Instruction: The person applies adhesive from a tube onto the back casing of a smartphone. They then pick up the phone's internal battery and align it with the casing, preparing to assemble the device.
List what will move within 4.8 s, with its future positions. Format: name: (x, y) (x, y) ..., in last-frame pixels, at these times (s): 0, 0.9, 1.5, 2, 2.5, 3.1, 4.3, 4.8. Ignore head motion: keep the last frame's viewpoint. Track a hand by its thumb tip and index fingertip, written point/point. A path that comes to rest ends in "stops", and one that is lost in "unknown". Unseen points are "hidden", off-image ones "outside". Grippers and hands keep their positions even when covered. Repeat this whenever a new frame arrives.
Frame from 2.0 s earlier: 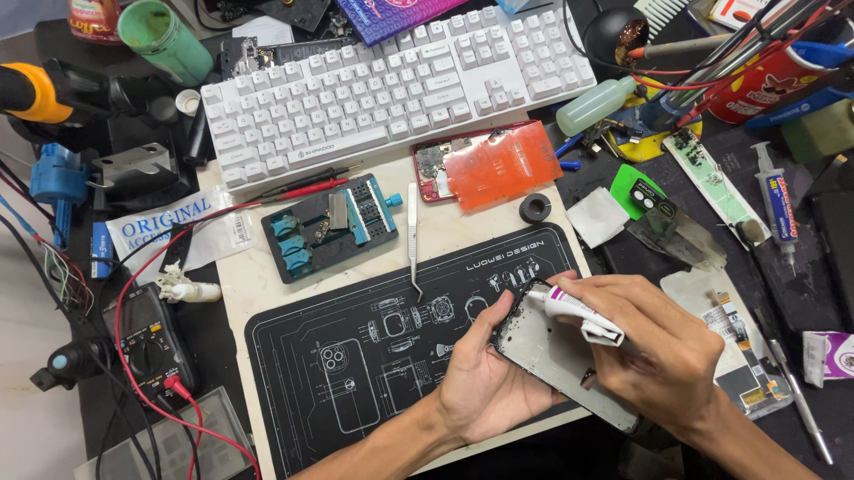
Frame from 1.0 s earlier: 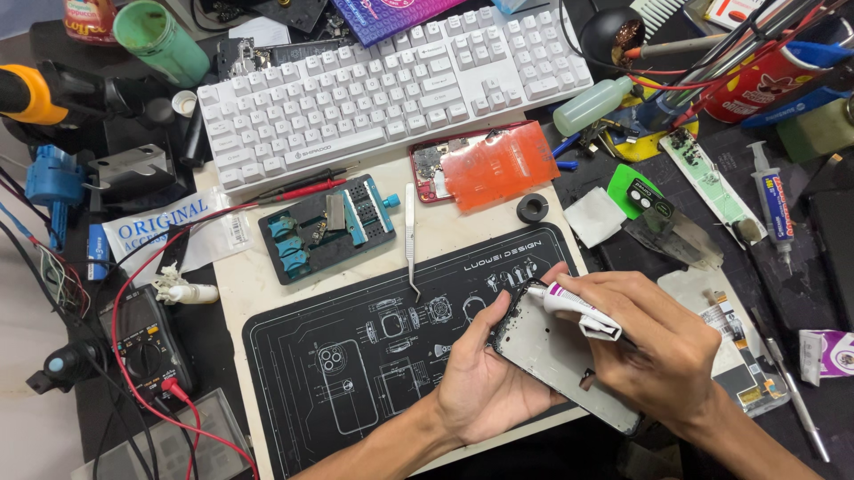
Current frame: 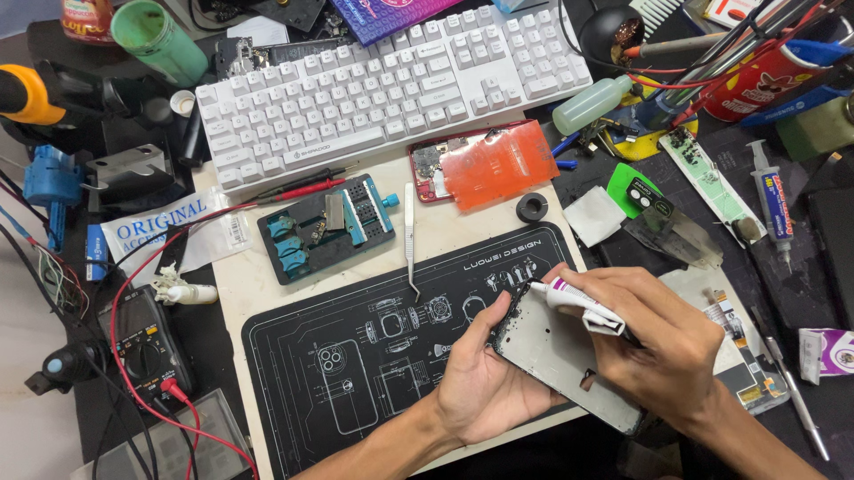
phone casing, grey with black rim: (571, 359) (571, 358) (572, 357) (571, 357) (571, 358) (571, 357) (537, 322) (505, 279)
white and purple adhesive tube: (582, 304) (582, 302) (583, 300) (585, 299) (584, 298) (588, 299) (664, 262) (625, 265)
left hand: (503, 295)/(578, 286) (505, 292)/(585, 299) (504, 293)/(584, 302) (503, 294)/(569, 273) (503, 293)/(567, 267) (502, 292)/(567, 268) (454, 271)/(529, 250) (421, 240)/(462, 195)
right hand: (593, 310)/(577, 270) (592, 308)/(577, 269) (592, 305)/(579, 267) (596, 304)/(580, 265) (594, 303)/(579, 264) (595, 302)/(583, 264) (651, 276)/(649, 235) (646, 267)/(580, 247)

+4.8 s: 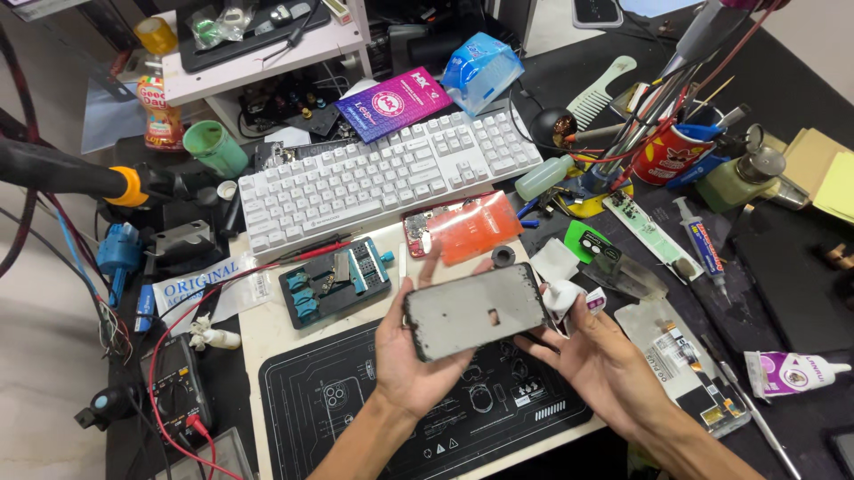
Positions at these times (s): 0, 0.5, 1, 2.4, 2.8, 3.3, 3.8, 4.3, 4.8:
phone casing, grey with black rim: (474, 312) (525, 334) (505, 346) (495, 358) (496, 361) (495, 362) stops
white and purple adhesive tube: (571, 299) (609, 269) (646, 253) (481, 387) (479, 384) (473, 394) (471, 394) (475, 391) (478, 388)
left hand: (405, 282)/(437, 246) (471, 333)/(531, 296) (479, 302)/(540, 319) (469, 311)/(511, 303) (471, 313)/(509, 298) (471, 315)/(510, 294) (471, 317)/(509, 298) (471, 318)/(509, 298) (472, 316)/(521, 328)
right hand: (584, 298)/(537, 287) (624, 274)/(583, 262) (657, 255)/(614, 250) (481, 391)/(465, 359) (480, 389)/(463, 355) (467, 397)/(460, 366) (468, 395)/(461, 366) (474, 390)/(464, 363) (485, 387)/(467, 362)

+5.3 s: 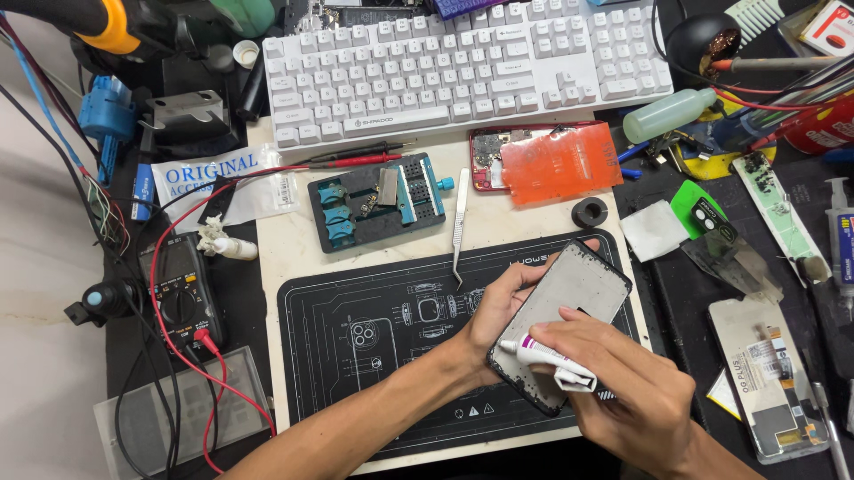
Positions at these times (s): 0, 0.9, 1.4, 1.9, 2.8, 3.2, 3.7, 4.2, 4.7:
white and purple adhesive tube: (550, 360) (547, 361) (551, 354) (567, 345) (621, 277) (621, 278) (618, 278) (616, 281) (614, 284)
left hand: (541, 267)/(593, 287) (540, 270)/(590, 251) (541, 270)/(589, 248) (533, 269)/(580, 247) (541, 272)/(609, 298) (541, 273)/(608, 301) (543, 272)/(611, 305) (542, 274)/(610, 297) (543, 272)/(613, 298)
right hand: (557, 356)/(544, 329) (552, 358)/(545, 331) (558, 358)/(554, 326) (570, 348)/(556, 312) (614, 281)/(611, 253) (612, 282)/(610, 255) (613, 283)/(608, 255) (608, 288)/(608, 256) (608, 288)/(607, 261)

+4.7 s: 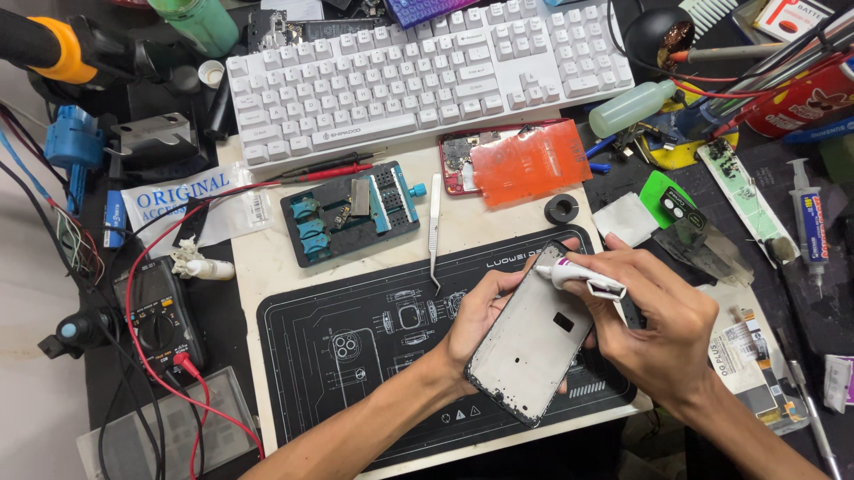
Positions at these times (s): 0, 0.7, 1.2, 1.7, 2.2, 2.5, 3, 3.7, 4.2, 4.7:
white and purple adhesive tube: (583, 277) (580, 280) (579, 280) (578, 285) (579, 281) (576, 284) (575, 286) (574, 287) stops
left hand: (517, 270)/(587, 290) (516, 270)/(573, 248) (515, 271)/(574, 250) (518, 272)/(570, 252) (516, 272)/(572, 254) (517, 271)/(573, 246) (513, 274)/(569, 257) (513, 274)/(573, 280) (514, 269)/(574, 298) (514, 271)/(573, 299)
right hand: (578, 281)/(574, 255) (577, 284)/(573, 256) (576, 288)/(573, 257) (567, 289)/(571, 260) (572, 288)/(571, 257) (567, 289)/(569, 260) (566, 292)/(569, 260) (566, 294)/(570, 265) stops

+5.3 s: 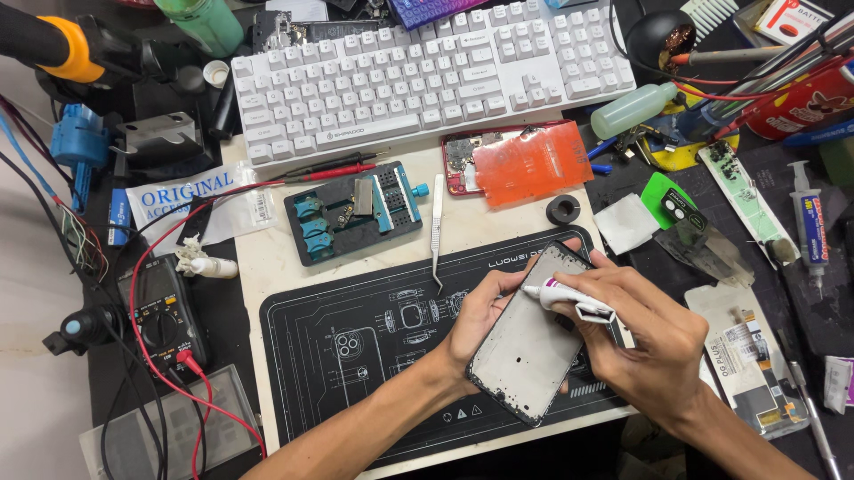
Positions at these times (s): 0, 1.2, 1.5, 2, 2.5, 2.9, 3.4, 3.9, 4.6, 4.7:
white and purple adhesive tube: (570, 297) (566, 304) (566, 304) (563, 309) (561, 311) (562, 310) (559, 313) stops
left hand: (516, 272)/(576, 306) (519, 271)/(579, 304) (518, 270)/(579, 301) (519, 271)/(579, 304) (516, 272)/(578, 288) (516, 272)/(579, 291) (516, 270)/(579, 290) (516, 273)/(573, 263) stops
right hand: (565, 305)/(561, 272) (567, 309)/(561, 276) (568, 310)/(561, 279) (562, 314)/(554, 283) (557, 318)/(552, 285) (561, 317)/(555, 283) (559, 320)/(551, 286) (555, 321)/(549, 288) stops

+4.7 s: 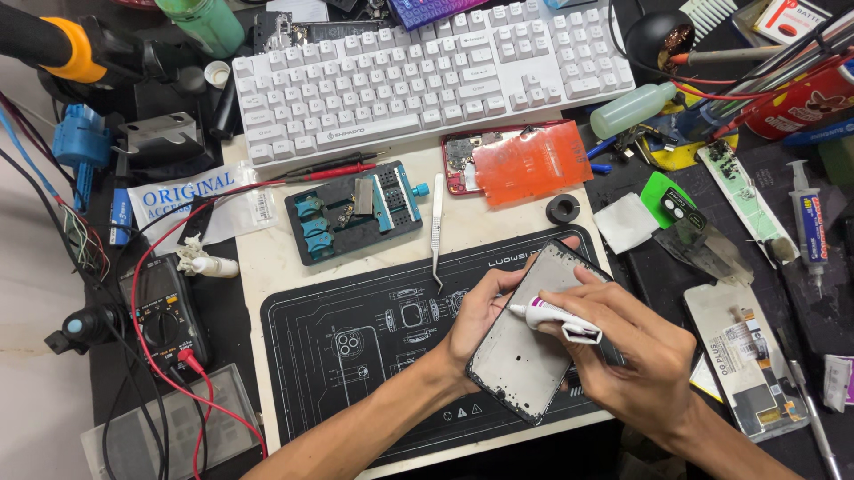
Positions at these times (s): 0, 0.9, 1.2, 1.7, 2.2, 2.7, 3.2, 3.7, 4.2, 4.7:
white and purple adhesive tube: (556, 317) (555, 322) (555, 323) (553, 327) (550, 331) stops
left hand: (517, 273)/(572, 267) (516, 274)/(569, 252) (517, 276)/(567, 253) (519, 273)/(573, 273) (520, 270)/(575, 273) (517, 274)/(571, 279) (520, 271)/(575, 284) (519, 272)/(573, 281) (521, 270)/(576, 283) (522, 268)/(578, 288)
right hand: (556, 327)/(548, 291) (554, 331)/(546, 294) (552, 332)/(546, 297) (553, 335)/(543, 299) (550, 338)/(540, 305) (551, 338)/(540, 305) (546, 341)/(537, 308) stops

